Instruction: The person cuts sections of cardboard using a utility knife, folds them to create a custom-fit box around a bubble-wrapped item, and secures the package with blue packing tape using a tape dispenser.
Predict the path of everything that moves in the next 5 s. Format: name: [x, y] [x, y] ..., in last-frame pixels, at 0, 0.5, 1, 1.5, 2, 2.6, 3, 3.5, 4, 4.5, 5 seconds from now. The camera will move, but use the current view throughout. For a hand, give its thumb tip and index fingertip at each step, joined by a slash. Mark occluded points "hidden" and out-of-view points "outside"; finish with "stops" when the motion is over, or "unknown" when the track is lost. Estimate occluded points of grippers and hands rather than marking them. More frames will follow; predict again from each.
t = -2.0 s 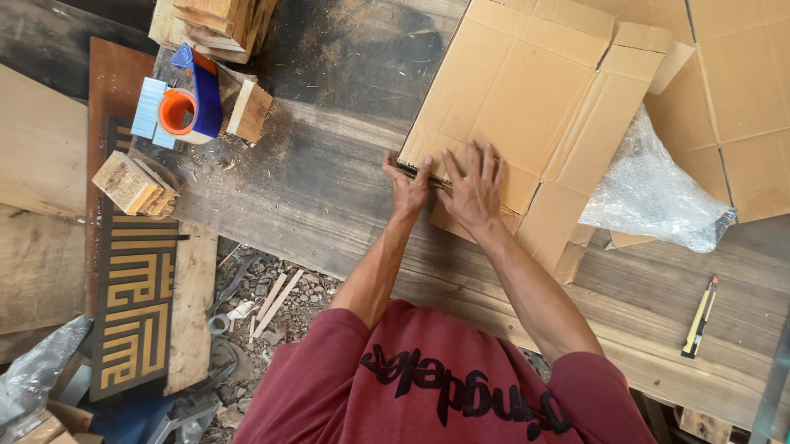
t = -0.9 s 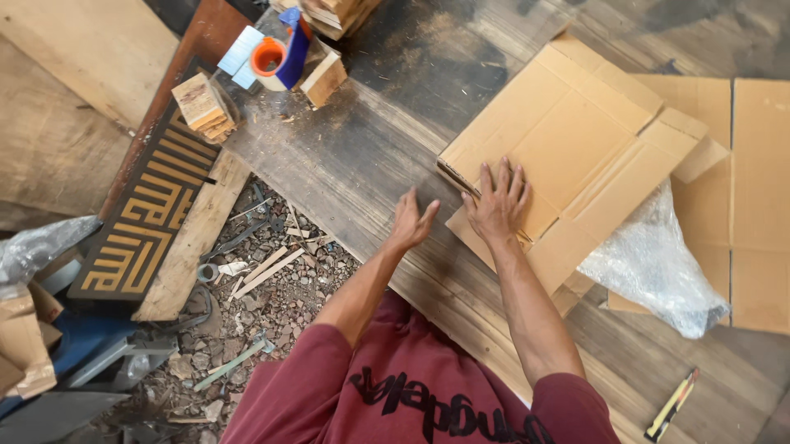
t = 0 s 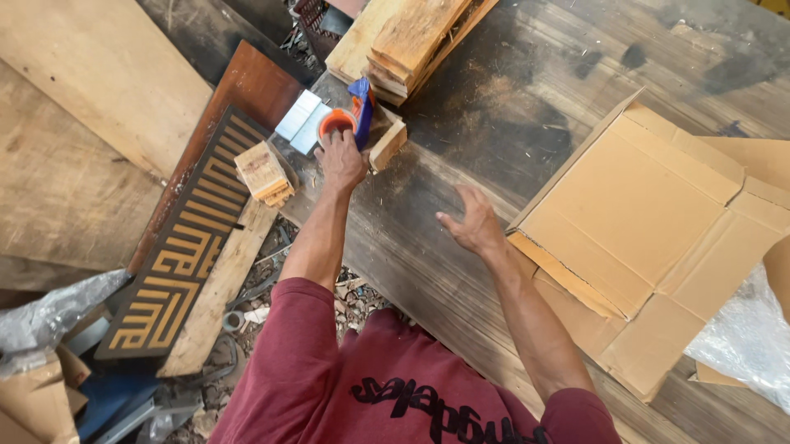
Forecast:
blue and orange tape dispenser: [351, 118] [392, 118] [503, 248] [619, 292] [611, 285] [632, 242] [616, 205] [612, 193] [608, 186] [616, 180] [601, 180]
left hand: [370, 152]/[352, 139] [395, 156]/[393, 155] [450, 208]/[470, 211] [466, 269]/[469, 270] [484, 266]/[484, 269] [511, 252]/[513, 250] [515, 250]/[516, 247] [517, 247]/[521, 248] [567, 244]/[515, 203] [570, 252]/[513, 214] [567, 252]/[504, 218]
right hand: [439, 222]/[454, 191] [432, 157]/[422, 155] [514, 255]/[509, 241] [618, 298]/[625, 275] [605, 304]/[646, 282] [630, 260]/[675, 244] [621, 215]/[635, 204] [624, 191]/[639, 198] [616, 193]/[638, 182] [617, 197]/[642, 182] [600, 190]/[624, 171]

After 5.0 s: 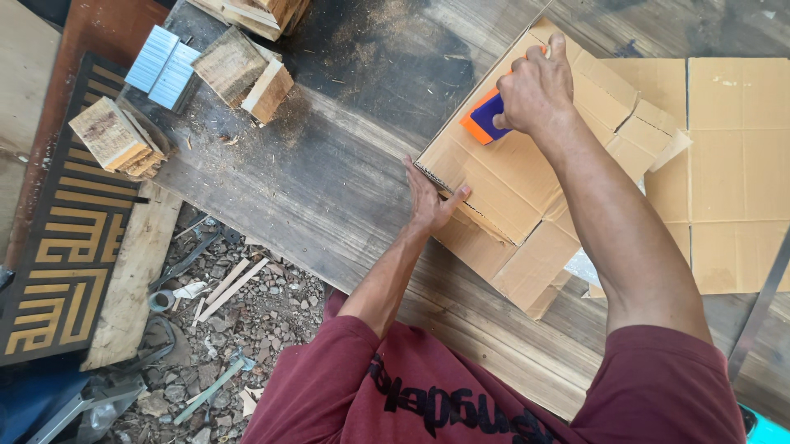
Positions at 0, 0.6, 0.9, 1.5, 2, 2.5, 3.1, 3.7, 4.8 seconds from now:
blue and orange tape dispenser: [494, 109] [508, 78] [504, 84] [472, 153] [474, 160] [482, 147] [514, 105] [505, 57] [507, 99]
folded cardboard box: [533, 163] [554, 164] [566, 153] [552, 180] [558, 192] [569, 162] [566, 148] [566, 128] [557, 154]
left hand: [469, 190]/[407, 159] [471, 196]/[454, 151] [464, 160]/[453, 133] [462, 238]/[437, 201] [460, 233]/[456, 138] [455, 237]/[459, 139] [453, 239]/[456, 143] [455, 236]/[456, 142] [494, 176]/[470, 142]
right hand: [494, 119]/[517, 97] [486, 109]/[530, 14] [475, 108]/[504, 85] [454, 180]/[468, 148] [456, 159]/[474, 144] [459, 133]/[477, 127] [488, 92]/[505, 82] [488, 36]/[508, 30] [475, 133]/[495, 107]

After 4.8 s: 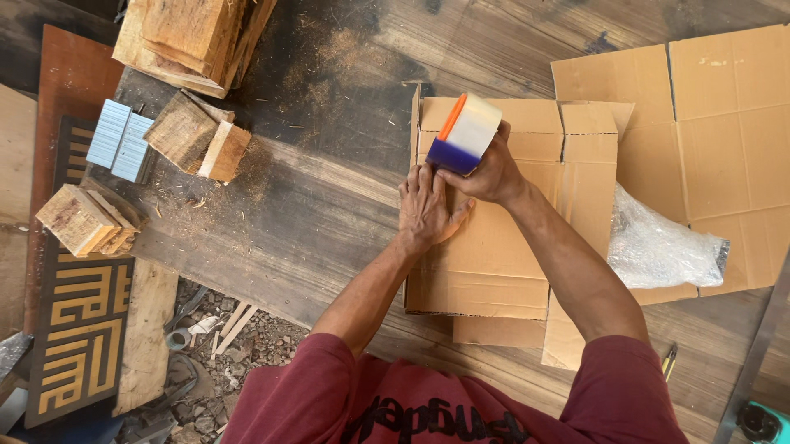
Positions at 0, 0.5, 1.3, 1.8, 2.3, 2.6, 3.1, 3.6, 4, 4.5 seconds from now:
blue and orange tape dispenser: [464, 136] [435, 166] [493, 76] [520, 104] [527, 164] [530, 204] [486, 193] stops
folded cardboard box: [509, 216] [507, 212] [505, 213] [509, 215] [507, 226] [500, 224] [506, 233] [477, 197] [492, 187] [492, 191]
bubble-wrapped item: [660, 247] [660, 247] [660, 247] [660, 247] [660, 247] [660, 247] [654, 236] [565, 115] hidden hidden
left hand: [468, 208]/[439, 174] [453, 213]/[438, 197] [470, 202]/[441, 162] [476, 208]/[450, 170] [473, 203]/[451, 143] [468, 188]/[447, 128] [459, 201]/[418, 164] [411, 216]/[363, 208] [419, 270]/[397, 239] [385, 280]/[378, 237]
right hand: [437, 174]/[453, 145] [409, 173]/[415, 160] [450, 106]/[472, 94] [472, 126]/[502, 100] [501, 160]/[516, 138] [496, 206]/[522, 185] [429, 317]/[455, 264] [476, 268]/[498, 240] [531, 221]/[547, 210] [381, 288]/[376, 256]

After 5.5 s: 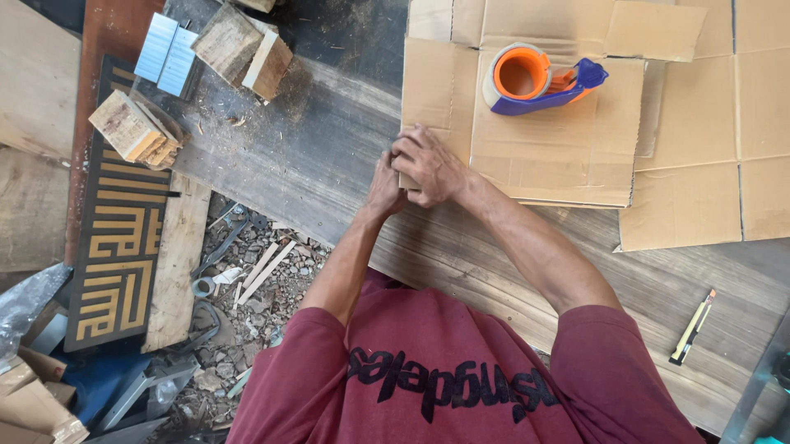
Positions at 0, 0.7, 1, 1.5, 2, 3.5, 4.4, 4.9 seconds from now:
left hand: [414, 183]/[411, 160] [404, 171]/[401, 165] [420, 156]/[402, 159] [445, 121]/[432, 135] [419, 124]/[398, 101] [457, 83]/[433, 100] [459, 120]/[420, 115] [447, 115]/[428, 124]
right hand: [408, 192]/[395, 167] [424, 190]/[431, 173] [418, 196]/[434, 176] [421, 193]/[437, 168] [441, 167]/[452, 124] [441, 176]/[442, 155] [423, 207]/[441, 148] [426, 212]/[446, 156]

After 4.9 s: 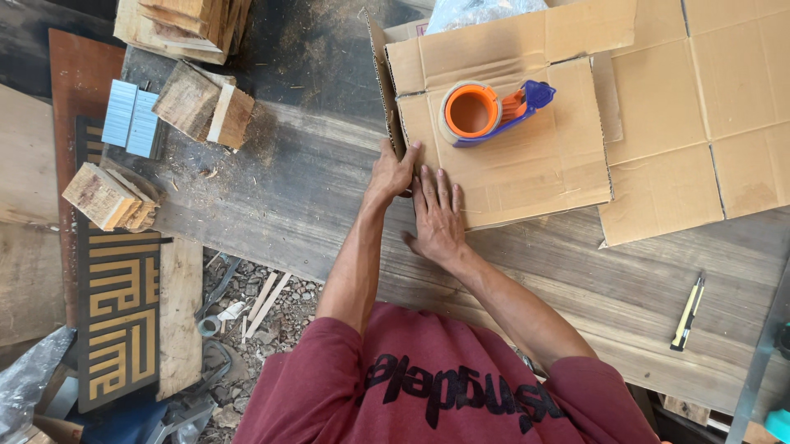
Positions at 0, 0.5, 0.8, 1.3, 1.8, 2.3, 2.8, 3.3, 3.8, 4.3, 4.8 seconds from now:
blue and orange tape dispenser: [490, 112] [490, 112] [490, 112] [490, 112] [490, 112] [490, 112] [499, 82] [548, 203] [522, 248] [540, 220] [625, 204]
folded cardboard box: [496, 130] [497, 120] [493, 97] [508, 90] [506, 86] [470, 77] [466, 68] [469, 95] stops
bubble-wrapped item: [484, 12] [467, 6] [429, 12] [422, 2] outside [330, 57] stops
left hand: [412, 139]/[395, 148] [419, 139]/[408, 160] [436, 152]/[433, 180] [458, 140]/[426, 85] [447, 132]/[400, 87] [441, 134]/[430, 77] [477, 136]/[465, 123] [500, 240]/[495, 206] [464, 277]/[483, 248] [491, 201]/[503, 174] [534, 235]/[544, 222]
right hand: [406, 236]/[417, 179] [430, 222]/[415, 185] [460, 228]/[440, 193] [489, 209]/[505, 177] [499, 197]/[514, 164] [515, 176]/[522, 144] [515, 184]/[527, 143] [517, 217]/[550, 149] [487, 275]/[516, 203] [566, 228]/[559, 209] [616, 169]/[613, 182]

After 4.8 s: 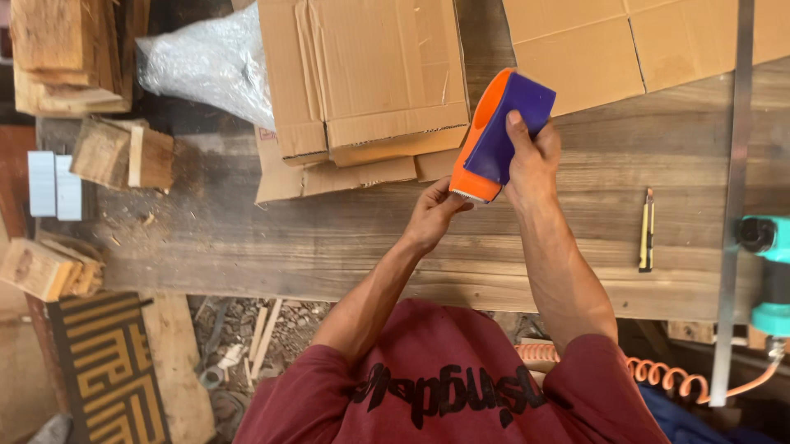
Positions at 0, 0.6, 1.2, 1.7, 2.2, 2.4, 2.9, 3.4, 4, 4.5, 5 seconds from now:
blue and orange tape dispenser: [501, 133] [516, 65] [550, 80] [555, 45] [507, 28] [503, 35] [480, 42] [483, 28] outside outside outside
left hand: [468, 196]/[474, 181] [451, 212]/[455, 211] [441, 177]/[438, 179] [432, 146]/[433, 148] [448, 144]/[445, 142] [443, 139]/[447, 136] [445, 130]/[448, 137] [447, 134]/[445, 124] [437, 127]/[424, 85] [447, 115]/[426, 90] [451, 126]/[430, 101]
right hand: [508, 108]/[511, 122] [501, 53]/[506, 34] [498, 93]/[503, 53] [500, 65]/[504, 26] [458, 43]/[461, 3] [453, 62]/[457, 17] [443, 80]/[447, 29] [449, 61]/[452, 21] [462, 38]/[462, 2] [462, 2]/outside outside

